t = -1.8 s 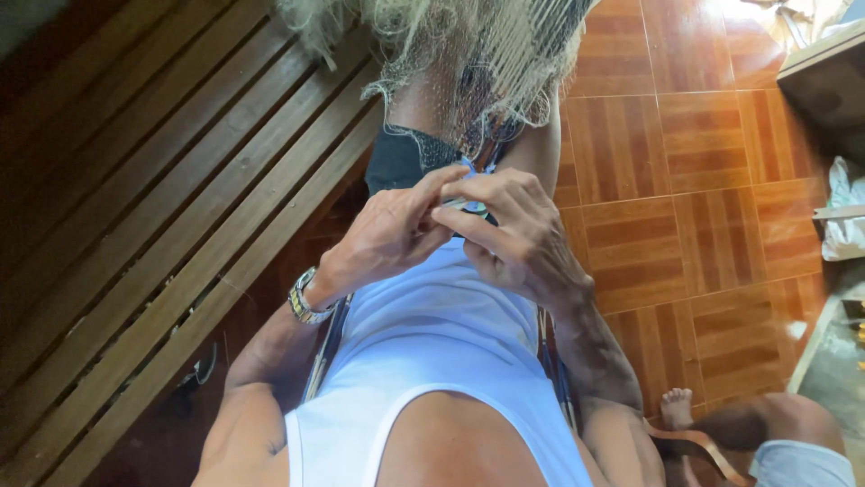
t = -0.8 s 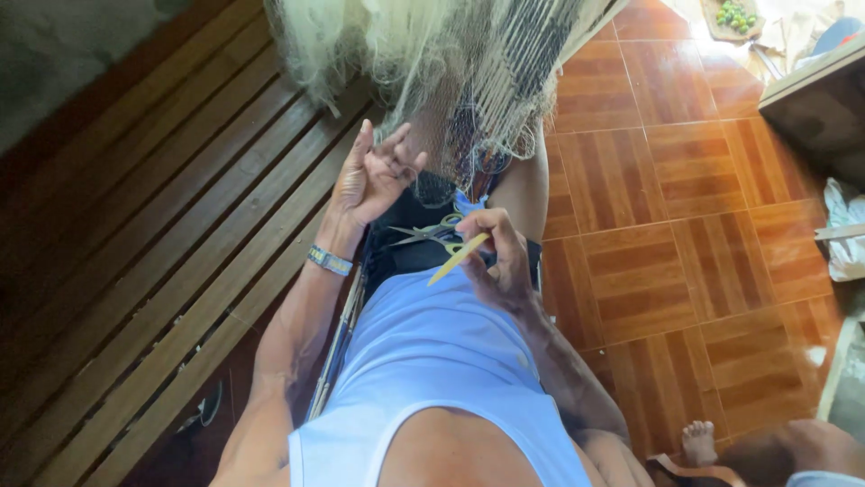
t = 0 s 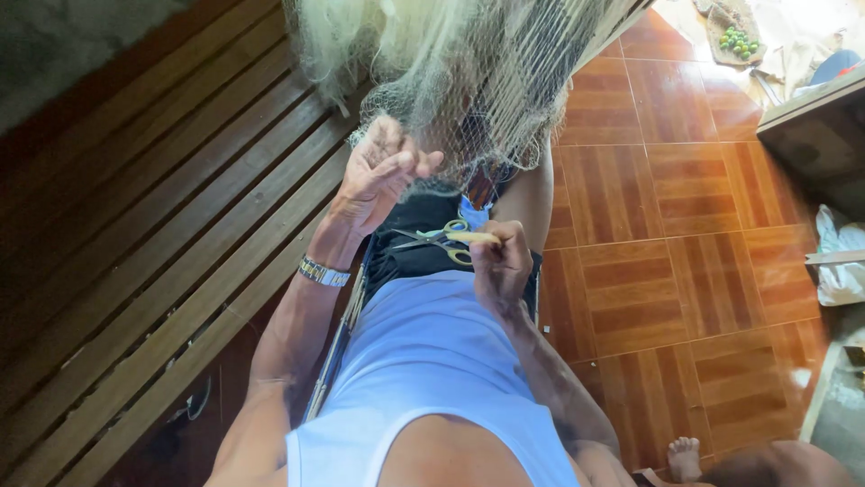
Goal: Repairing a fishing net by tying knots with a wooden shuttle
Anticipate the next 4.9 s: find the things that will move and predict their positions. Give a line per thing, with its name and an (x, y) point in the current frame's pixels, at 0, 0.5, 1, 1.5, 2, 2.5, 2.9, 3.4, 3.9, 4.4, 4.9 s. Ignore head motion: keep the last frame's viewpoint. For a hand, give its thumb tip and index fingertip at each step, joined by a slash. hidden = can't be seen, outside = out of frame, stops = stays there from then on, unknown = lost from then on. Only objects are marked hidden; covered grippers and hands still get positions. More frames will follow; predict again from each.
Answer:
wooden netting shuttle: (473, 238) (550, 256) (626, 301) (590, 285) (529, 285) (519, 291) (529, 298) (574, 294) (447, 328) (558, 257) (543, 187)
white fishing net: (453, 78) (445, 87) (441, 90) (443, 93) (443, 103) (450, 103) (449, 96) (445, 91) (451, 86) (442, 86) (435, 87)
left hand: (415, 157)/(396, 145) (382, 132)/(394, 135) (373, 157)/(382, 165) (381, 167)/(389, 179) (396, 186)/(412, 197) (464, 204)/(443, 198) (439, 176)/(434, 179) (441, 168)/(444, 182) (456, 186)/(448, 181) (433, 176)/(444, 189) (434, 181)/(444, 195)
right hand: (478, 243)/(481, 246) (524, 245)/(493, 224) (591, 272)/(567, 272) (532, 268)/(513, 279) (477, 268)/(468, 282) (473, 265)/(453, 273) (477, 257)/(448, 253) (499, 278)/(484, 288) (417, 297)/(405, 304) (546, 263)/(494, 226) (530, 210)/(500, 185)

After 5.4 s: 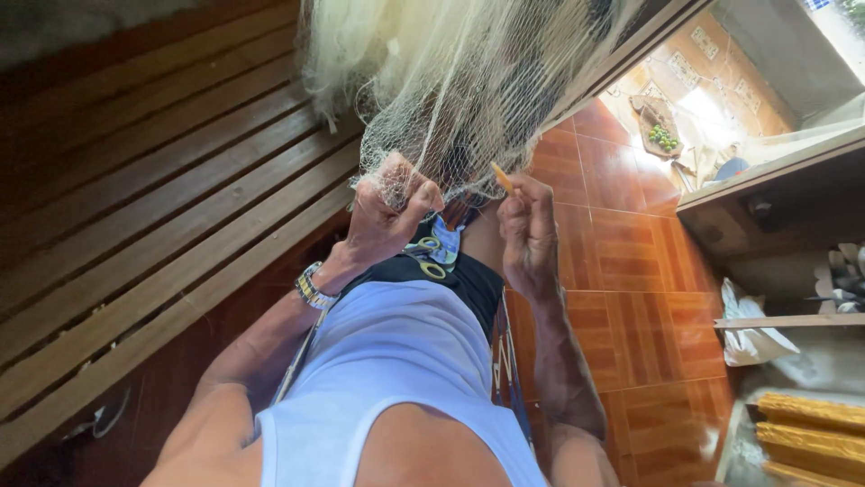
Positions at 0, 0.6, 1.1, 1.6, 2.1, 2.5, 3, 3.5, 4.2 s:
wooden netting shuttle: (504, 181) (472, 184) (470, 189) (487, 180) (478, 179) (470, 185) (457, 189) (432, 196) (574, 204)
left hand: (433, 182)/(443, 198) (438, 189)/(442, 205) (437, 187)/(443, 205) (434, 188)/(441, 205) (435, 189)/(441, 205) (435, 190)/(440, 205) (436, 193)/(432, 207) (436, 199)/(432, 211) (429, 192)/(441, 213)
right hand: (517, 204)/(506, 177) (495, 192)/(476, 180) (493, 189)/(472, 181) (511, 186)/(493, 175) (503, 185)/(482, 175) (496, 186)/(474, 176) (473, 195)/(464, 182) (443, 200)/(436, 185) (616, 230)/(616, 211)

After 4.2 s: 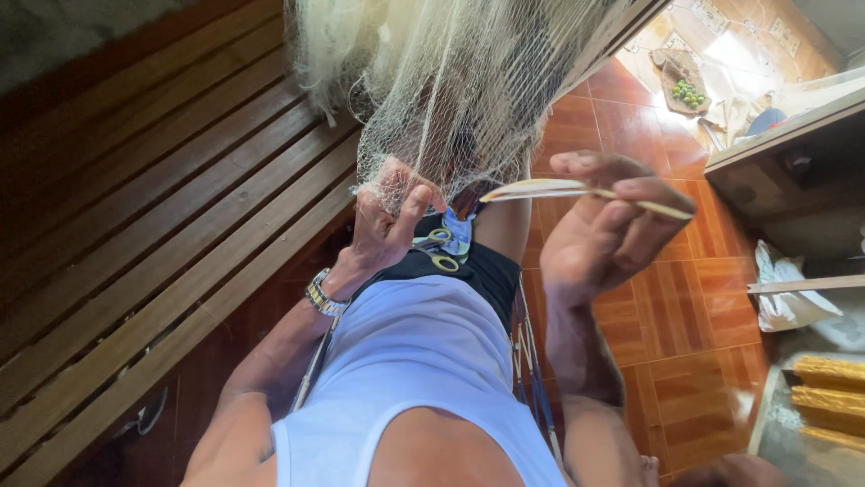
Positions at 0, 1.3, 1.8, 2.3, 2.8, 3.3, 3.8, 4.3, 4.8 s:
wooden netting shuttle: (581, 191) (522, 175) (542, 156) (555, 163) (551, 180) (454, 256) (431, 251) (469, 226) (468, 204)
white fishing net: (446, 92) (455, 78) (453, 75) (454, 74) (453, 75) (450, 83) (451, 88) (446, 90) (449, 84)
left hand: (426, 184)/(441, 204) (443, 183)/(430, 196) (439, 182)/(429, 191) (439, 183)/(434, 191) (440, 180)/(433, 189) (436, 188)/(431, 193) (436, 190)/(435, 192) (424, 179)/(433, 194) (402, 181)/(410, 191)
right hand: (629, 218)/(629, 196) (522, 185)/(531, 207) (520, 180)/(514, 184) (522, 177)/(518, 183) (513, 191)/(510, 197) (443, 255)/(433, 253) (430, 248)/(424, 251) (448, 229)/(447, 220) (483, 212)/(469, 196)

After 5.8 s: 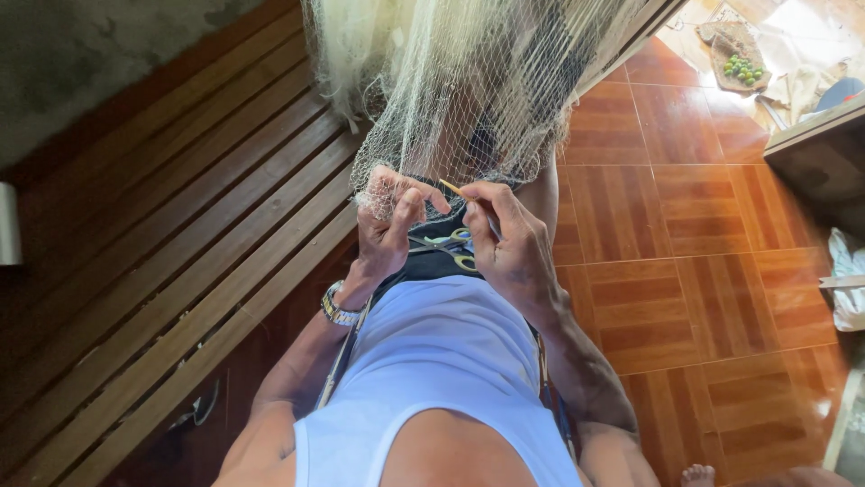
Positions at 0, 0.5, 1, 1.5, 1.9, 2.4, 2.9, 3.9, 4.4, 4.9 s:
wooden netting shuttle: (454, 189) (456, 190) (448, 194) (448, 196) (423, 205) (496, 215) (539, 263) (450, 240) (449, 255) (448, 242)
left hand: (416, 189)/(424, 196) (412, 190)/(417, 202) (415, 189)/(420, 200) (418, 188)/(422, 201) (423, 195)/(429, 209) (419, 187)/(423, 209) (450, 193)/(433, 200) (423, 173)/(409, 199) (419, 173)/(404, 206) (418, 173)/(406, 207)
right hand: (473, 204)/(462, 193) (470, 206)/(463, 195) (464, 206)/(455, 197) (466, 201)/(458, 194) (435, 208)/(427, 191) (500, 245)/(503, 234) (592, 258)/(581, 239) (466, 242)/(452, 234) (466, 260)/(446, 247) (468, 246)/(459, 238)

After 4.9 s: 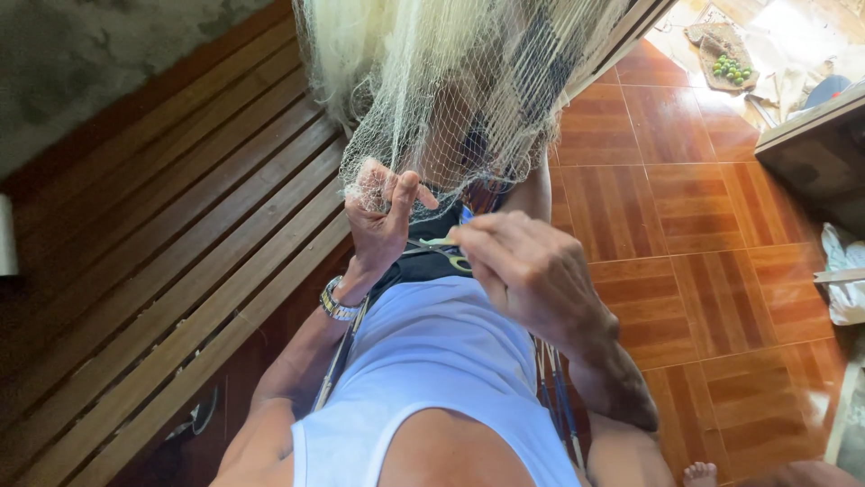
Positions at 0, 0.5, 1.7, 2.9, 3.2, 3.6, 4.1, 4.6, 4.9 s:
wooden netting shuttle: (443, 242) (448, 185) (443, 194) (558, 202) (504, 187) (494, 214) (523, 210) (542, 205) (551, 205)
left hand: (413, 177)/(401, 210) (422, 176)/(403, 214) (419, 174)/(402, 212) (420, 191)/(407, 213) (432, 188)/(421, 209) (437, 187)/(431, 207) (446, 187)/(445, 199) stops
right hand: (463, 246)/(454, 239) (463, 192)/(445, 184) (439, 195)/(439, 168) (544, 210)/(536, 201) (499, 196)/(482, 180) (475, 223)/(472, 223) (489, 216)/(481, 212) (502, 205)/(494, 203) (505, 202)/(498, 203)

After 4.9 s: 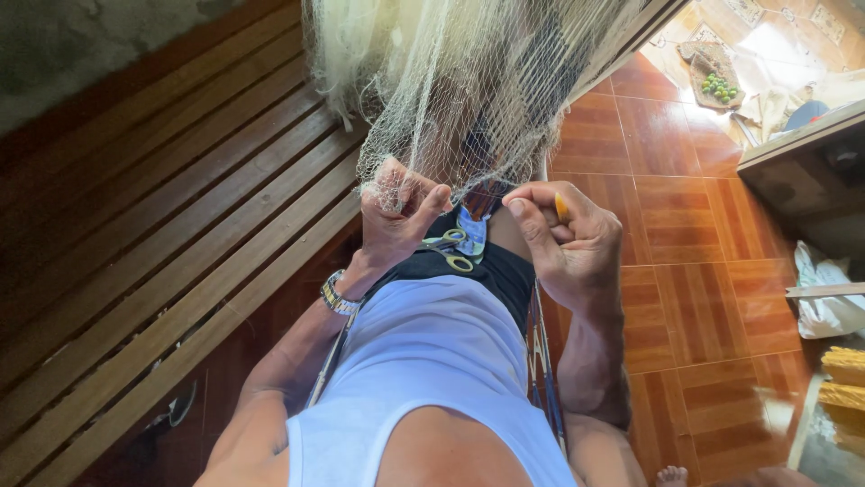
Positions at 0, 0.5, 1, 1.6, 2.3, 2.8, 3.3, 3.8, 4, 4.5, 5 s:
wooden netting shuttle: (561, 208) (518, 239) (466, 253) (455, 208) (454, 173) (451, 179) (443, 192) (447, 197) (453, 229) (478, 245) (550, 289)
left hand: (449, 183)/(447, 193) (443, 185)/(441, 190) (439, 187)/(433, 191) (424, 176)/(444, 199) (427, 181)/(444, 205) (424, 174)/(440, 206) (425, 167)/(435, 195) (432, 174)/(436, 200) (423, 179)/(436, 203) stops
right hand: (515, 202)/(508, 203) (480, 235)/(477, 229) (444, 247)/(435, 236) (471, 215)/(455, 207) (470, 182)/(453, 171) (469, 178)/(447, 169) (435, 206)/(438, 172) (435, 235)/(429, 225) (439, 299)/(439, 291) (517, 301)/(521, 295) (619, 300)/(618, 284)

